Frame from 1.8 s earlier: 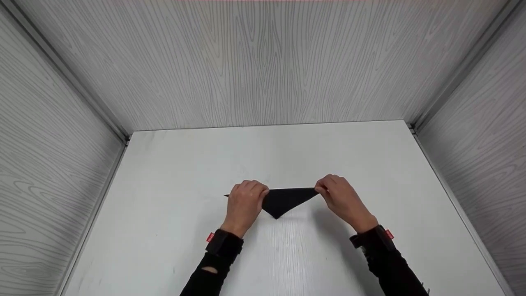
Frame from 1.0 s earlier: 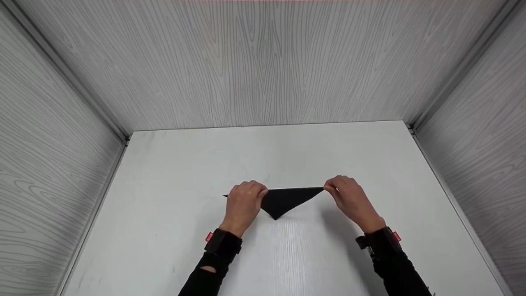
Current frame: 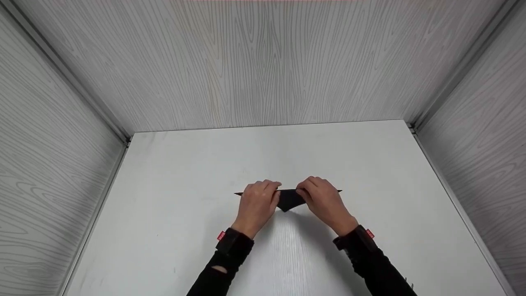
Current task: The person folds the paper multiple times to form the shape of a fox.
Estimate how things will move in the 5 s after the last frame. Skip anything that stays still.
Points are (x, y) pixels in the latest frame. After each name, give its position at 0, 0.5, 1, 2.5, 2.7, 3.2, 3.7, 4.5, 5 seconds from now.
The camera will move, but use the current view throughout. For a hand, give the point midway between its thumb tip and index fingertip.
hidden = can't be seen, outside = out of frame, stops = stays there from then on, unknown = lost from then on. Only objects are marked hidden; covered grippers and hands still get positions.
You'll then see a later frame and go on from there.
left hand: (277, 185) (285, 186) (281, 186) (268, 187) (268, 187) (260, 186) (258, 186) (248, 186) (245, 180)
right hand: (294, 187) (292, 188) (293, 188) (298, 187) (298, 188) (302, 186) (303, 187) (309, 184) (308, 183)

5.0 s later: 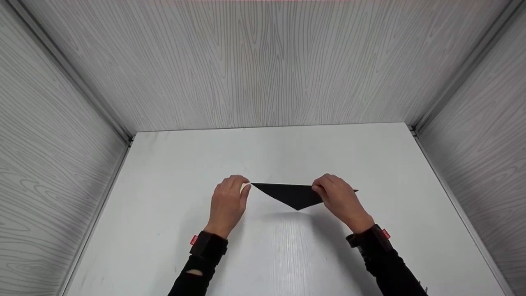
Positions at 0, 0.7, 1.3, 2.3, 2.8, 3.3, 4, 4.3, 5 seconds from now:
black origami paper: (298, 195) (292, 198) (288, 205) (287, 209) (288, 205) (286, 200) stops
left hand: (247, 180) (255, 187) (248, 190) (262, 205) (272, 207) (274, 205) unknown
right hand: (309, 184) (311, 185) (319, 185) (313, 189) (312, 185) (312, 182) (297, 192) (288, 203) (287, 203)

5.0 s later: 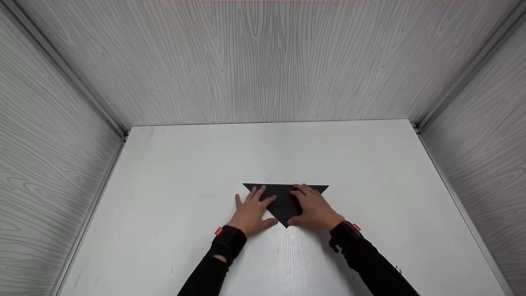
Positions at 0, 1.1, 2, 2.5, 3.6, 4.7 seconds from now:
right hand: (286, 201) (291, 204) (291, 199) (290, 192) stops

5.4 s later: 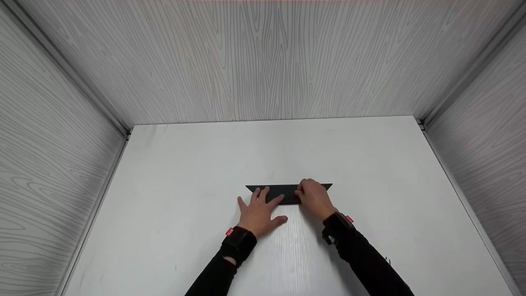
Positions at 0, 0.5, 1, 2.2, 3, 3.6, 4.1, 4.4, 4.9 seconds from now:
right hand: (294, 188) (288, 196) (288, 197) (313, 201) (292, 197) stops

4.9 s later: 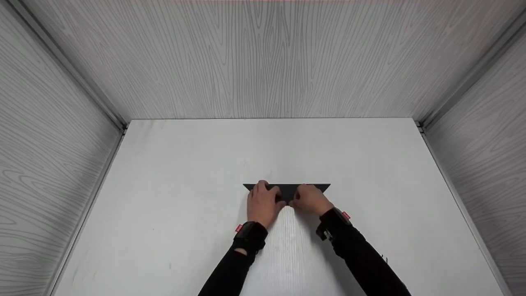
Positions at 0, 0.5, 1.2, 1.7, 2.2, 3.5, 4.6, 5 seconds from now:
left hand: (279, 194) (267, 196) (262, 197) (261, 197) (261, 198) (260, 198) (259, 196) (273, 194)
right hand: (291, 200) (292, 200) (290, 202) (276, 198) (280, 199) (312, 199) stops

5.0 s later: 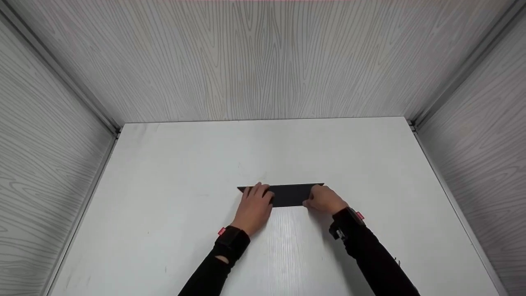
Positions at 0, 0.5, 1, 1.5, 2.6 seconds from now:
right hand: (305, 202) (305, 202) (305, 199) (302, 192) unknown

